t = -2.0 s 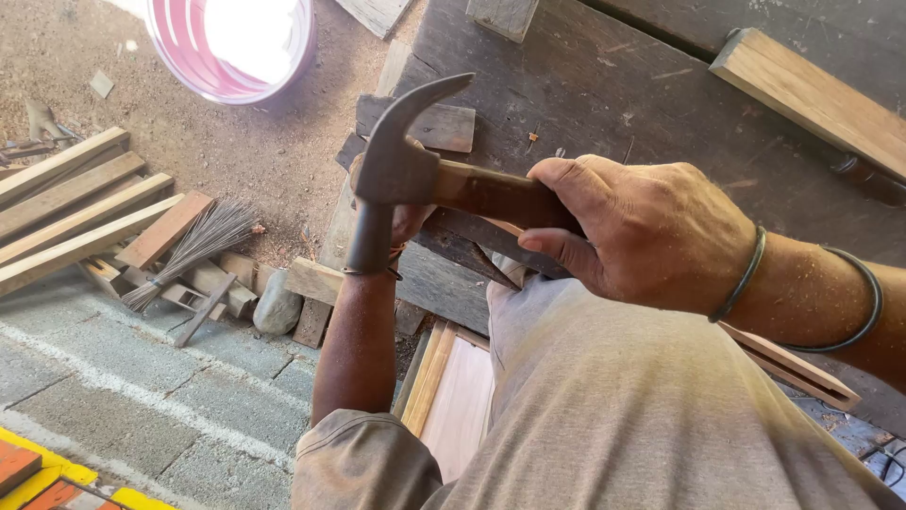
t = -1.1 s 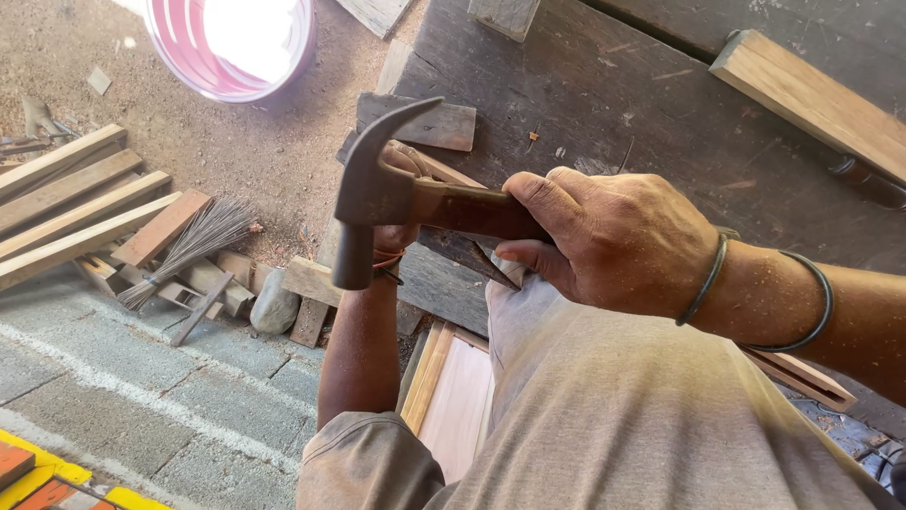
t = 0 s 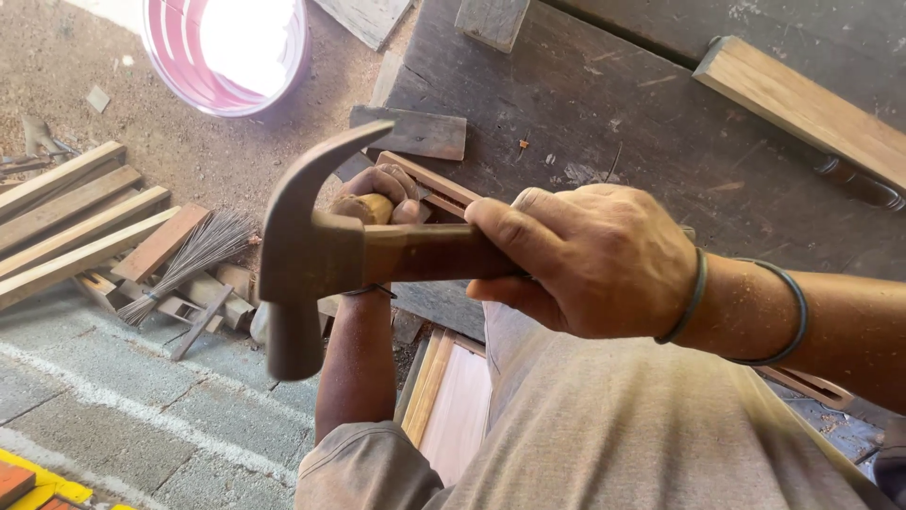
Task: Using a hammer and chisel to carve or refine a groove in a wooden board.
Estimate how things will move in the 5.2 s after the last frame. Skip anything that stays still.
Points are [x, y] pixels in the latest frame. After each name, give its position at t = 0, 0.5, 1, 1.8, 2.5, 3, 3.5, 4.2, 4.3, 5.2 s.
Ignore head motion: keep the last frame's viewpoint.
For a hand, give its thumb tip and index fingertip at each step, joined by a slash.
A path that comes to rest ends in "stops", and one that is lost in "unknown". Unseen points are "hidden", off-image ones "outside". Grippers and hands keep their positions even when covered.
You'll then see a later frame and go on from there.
claw hammer with wooden handle: [396, 252] [416, 229] [432, 220] [460, 172] [432, 217] [397, 231] [412, 225] [423, 227] [414, 234] [452, 195]
wooden-handled chisel: [371, 210] [376, 207] hidden hidden hidden [367, 185] hidden hidden hidden [351, 191]
left hand: [416, 193]/[405, 200] [412, 222]/[399, 202] [427, 185]/[408, 138] [421, 185]/[415, 172] [428, 188]/[410, 177] [412, 184]/[395, 189] [412, 216]/[391, 156] [407, 230]/[407, 203] [419, 213]/[408, 206] [423, 192]/[399, 169]
right hand: [476, 293]/[478, 206] [478, 277]/[480, 202] [488, 264]/[495, 198] [518, 243]/[527, 179] [497, 272]/[502, 197] [476, 292]/[475, 203] [482, 280]/[482, 200] [484, 277]/[489, 203] [481, 290]/[482, 217] [507, 250]/[517, 188]

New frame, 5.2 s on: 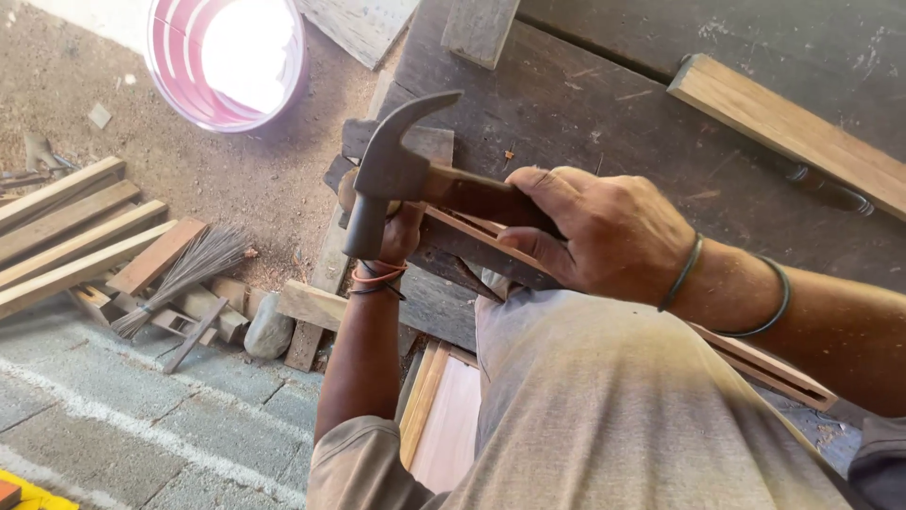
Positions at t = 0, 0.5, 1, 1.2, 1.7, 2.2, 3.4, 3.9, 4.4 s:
claw hammer with wooden handle: [452, 187] [459, 190] [451, 210] [439, 222] [430, 223] [429, 217] [451, 196] [473, 180] [435, 206]
left hand: [421, 190]/[399, 167] [435, 193]/[423, 170] [443, 197]/[428, 172] [437, 213]/[424, 181] [424, 232]/[422, 209] [430, 214]/[417, 189] [428, 182]/[404, 166] [427, 181]/[414, 160] [427, 196]/[420, 182]
right hand: [505, 241]/[515, 182] [516, 250]/[526, 186] [508, 266]/[514, 195] [502, 275]/[505, 204] [493, 281]/[497, 203] [489, 275]/[497, 204] [504, 246]/[513, 189] [523, 247]/[535, 181] [493, 258]/[503, 190]

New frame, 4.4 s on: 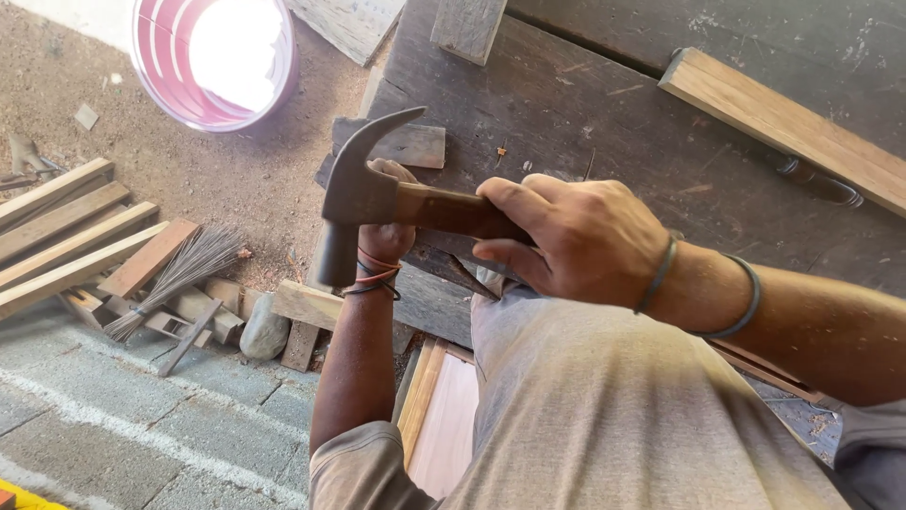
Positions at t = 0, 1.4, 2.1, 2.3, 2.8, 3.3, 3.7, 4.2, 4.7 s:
claw hammer with wooden handle: [423, 205] [458, 184] [442, 217] [441, 226] [437, 223] [436, 235] [427, 250] [444, 219] [436, 231]
left hand: [417, 197]/[410, 183] [422, 187]/[413, 174] [440, 206]/[424, 186] [445, 205]/[427, 175] [443, 214]/[413, 172] [435, 229]/[419, 202] [439, 219]/[421, 224] [430, 183]/[415, 172] [437, 196]/[417, 196]
right hand: [483, 256]/[491, 188] [508, 249]/[516, 185] [497, 274]/[498, 209] [499, 279]/[499, 211] [493, 280]/[497, 208] [494, 286]/[497, 219] [486, 298]/[489, 228] [500, 275]/[506, 206] [497, 283]/[501, 212]

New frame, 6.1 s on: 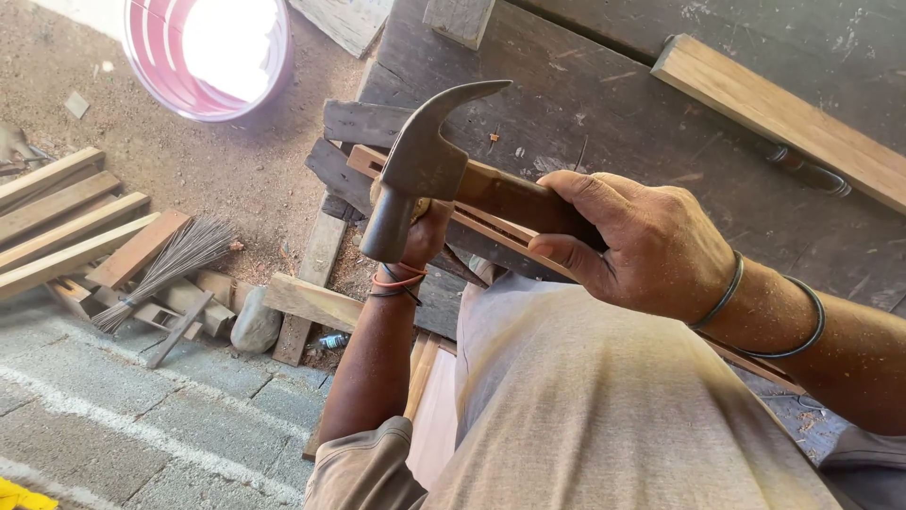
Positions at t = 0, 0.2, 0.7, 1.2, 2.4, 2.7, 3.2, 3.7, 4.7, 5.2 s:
claw hammer with wooden handle: [484, 187] [483, 188] [463, 217] [468, 227] [496, 199] [482, 206] [481, 200] [470, 223] [525, 191] [525, 185]
wooden-handled chisel: [401, 201] [402, 203] hidden hidden [378, 200] [385, 200] [399, 201] [412, 201] [400, 195] [420, 205]
left hand: [451, 191]/[437, 165] [452, 192]/[431, 165] [462, 203]/[445, 175] [460, 210]/[442, 204] [444, 195]/[428, 179] [443, 206]/[436, 185] [448, 207]/[442, 194] [452, 208]/[435, 202] [463, 193]/[456, 172] [466, 198]/[459, 180]
right hand: [532, 252]/[543, 188] [530, 255]/[541, 190] [516, 274]/[525, 207] [521, 286]/[528, 219] [543, 261]/[555, 199] [535, 264]/[545, 197] [535, 260]/[546, 194] [526, 277]/[535, 210] [567, 253]/[579, 200] [570, 250]/[584, 192]

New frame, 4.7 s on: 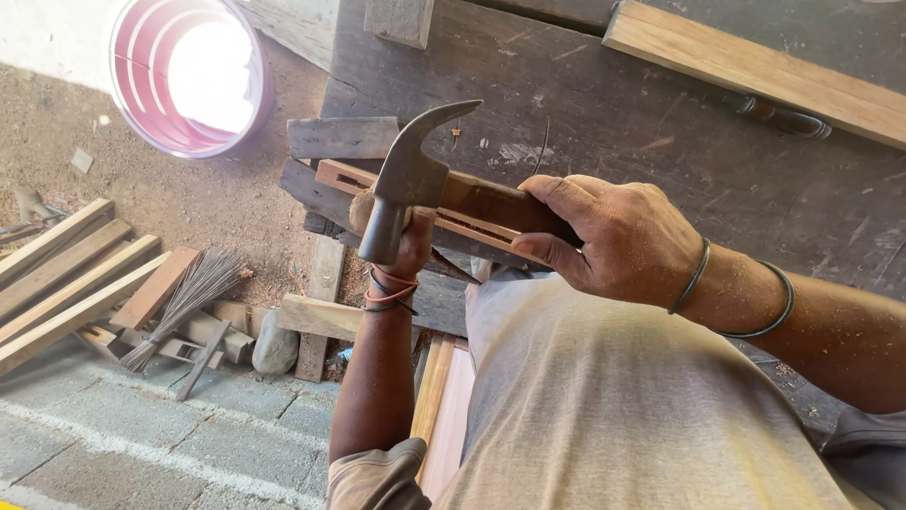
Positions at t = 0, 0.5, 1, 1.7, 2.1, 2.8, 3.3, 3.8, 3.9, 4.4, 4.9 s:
claw hammer with wooden handle: [469, 194] [467, 189] [447, 228] [440, 242] [449, 238] [446, 215] [431, 258] [438, 238] [440, 242] [459, 207] [461, 217]
wooden-handled chisel: [368, 213] [388, 220] [395, 222] [405, 224] hidden hidden [390, 229] [369, 229] [365, 229] [344, 230] [397, 238]
left hand: [429, 202]/[420, 182] [432, 206]/[423, 189] [437, 211]/[423, 204] [441, 213]/[422, 221] [440, 226]/[430, 220] [435, 199]/[401, 157] [429, 209]/[415, 217] [428, 217]/[411, 221] [427, 217]/[411, 219] [412, 210]/[396, 191] [432, 220]/[424, 204]
right hand: [518, 249]/[525, 195] [519, 246]/[527, 186] [510, 285]/[511, 211] [500, 290]/[501, 217] [508, 281]/[512, 216] [508, 272]/[512, 201] [498, 292]/[497, 218] [498, 284]/[495, 214] [497, 275]/[497, 210] [513, 258]/[515, 195] [519, 275]/[520, 206]

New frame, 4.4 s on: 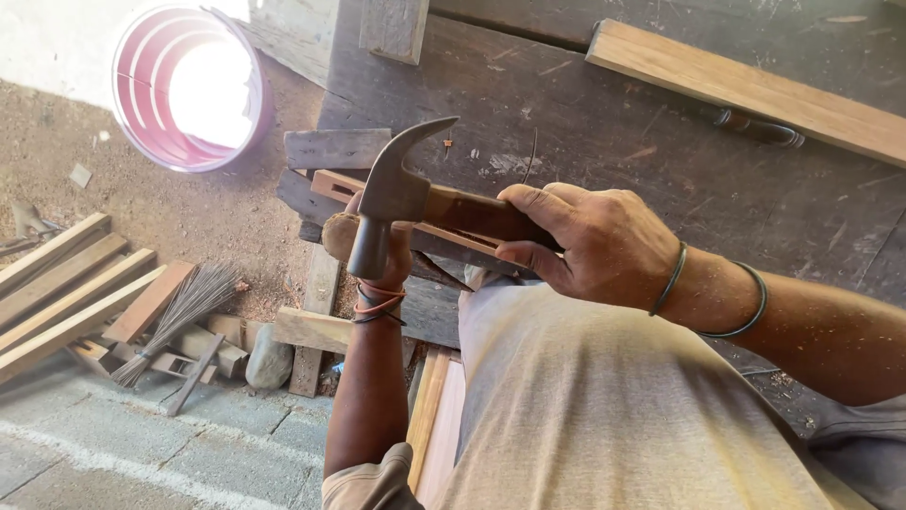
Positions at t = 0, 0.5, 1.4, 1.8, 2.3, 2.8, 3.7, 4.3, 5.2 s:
claw hammer with wooden handle: [450, 208] [451, 217] [436, 250] [436, 256] [446, 236] [442, 220] [456, 214] [471, 201] [460, 251]
wooden-handled chisel: [343, 235] [396, 244] [402, 228] [405, 230] [392, 238] [381, 244] [350, 235] [388, 231] hidden
left hand: [408, 215]/[393, 197] [429, 226]/[422, 211] [434, 224]/[417, 221] [442, 221]/[426, 226] [430, 229]/[426, 226] [422, 223]/[422, 215] [417, 213]/[407, 202] [433, 216]/[425, 210] [467, 243]/[455, 240]
right hand: [503, 257]/[505, 196] [509, 273]/[509, 206] [499, 295]/[497, 225] [500, 295]/[498, 225] [499, 278]/[502, 216] [499, 271]/[502, 203] [510, 265]/[516, 205] [522, 259]/[530, 202] [514, 294]/[518, 228]

